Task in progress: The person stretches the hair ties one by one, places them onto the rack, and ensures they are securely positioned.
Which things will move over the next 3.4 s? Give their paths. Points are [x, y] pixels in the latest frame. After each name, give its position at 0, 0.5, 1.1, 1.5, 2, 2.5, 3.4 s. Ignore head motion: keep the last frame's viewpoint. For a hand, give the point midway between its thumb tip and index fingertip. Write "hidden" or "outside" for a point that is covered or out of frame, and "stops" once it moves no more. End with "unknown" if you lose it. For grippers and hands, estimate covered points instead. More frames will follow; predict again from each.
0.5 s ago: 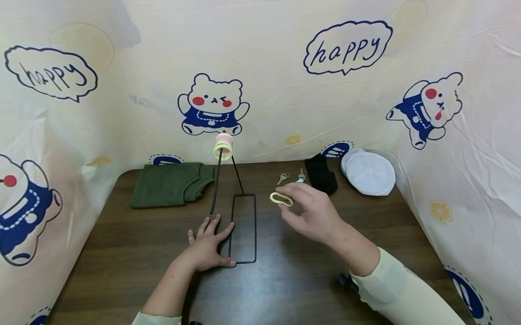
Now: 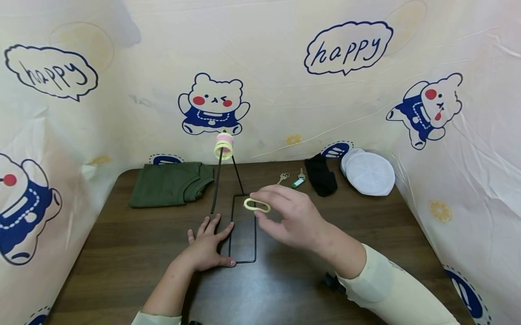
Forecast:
pale yellow hair tie: [257, 205] [232, 218] [219, 215] [218, 207] [220, 188] [226, 170] [224, 153]
right hand: [244, 207] [219, 220] [206, 216] [205, 207] [206, 188] [212, 170] [220, 155]

